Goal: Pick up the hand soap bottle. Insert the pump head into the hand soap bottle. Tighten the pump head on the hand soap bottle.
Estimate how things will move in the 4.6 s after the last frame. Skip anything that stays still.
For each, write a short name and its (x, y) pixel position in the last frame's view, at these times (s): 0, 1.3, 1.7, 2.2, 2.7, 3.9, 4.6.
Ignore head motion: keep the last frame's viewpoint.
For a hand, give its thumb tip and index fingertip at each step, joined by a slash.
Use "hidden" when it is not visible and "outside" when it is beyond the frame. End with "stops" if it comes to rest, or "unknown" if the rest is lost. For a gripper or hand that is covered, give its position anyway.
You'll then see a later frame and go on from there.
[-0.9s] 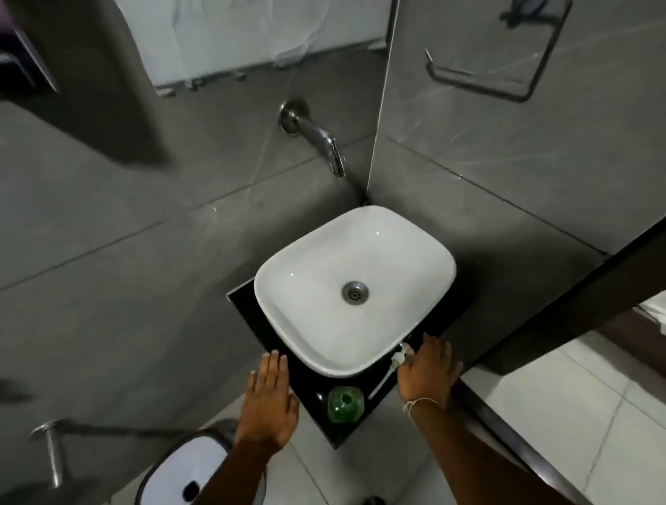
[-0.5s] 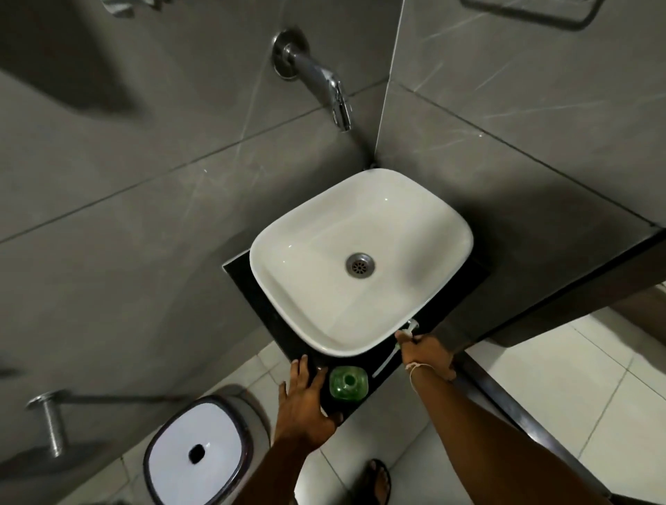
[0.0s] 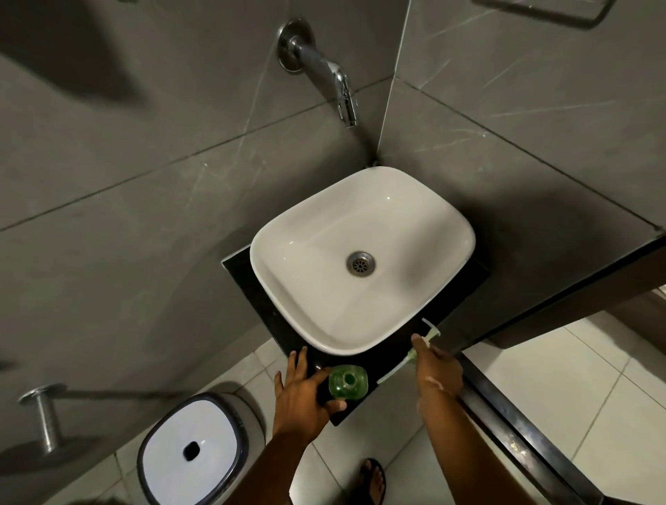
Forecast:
white soap pump head with tube: (426, 338) (348, 375) (350, 374) (352, 379) stops
right hand: (415, 335)/(415, 352) (333, 389)/(357, 383) (327, 385)/(355, 386) (321, 386)/(352, 369) (329, 388)/(346, 366) (332, 388)/(350, 375) (334, 388)/(343, 365)

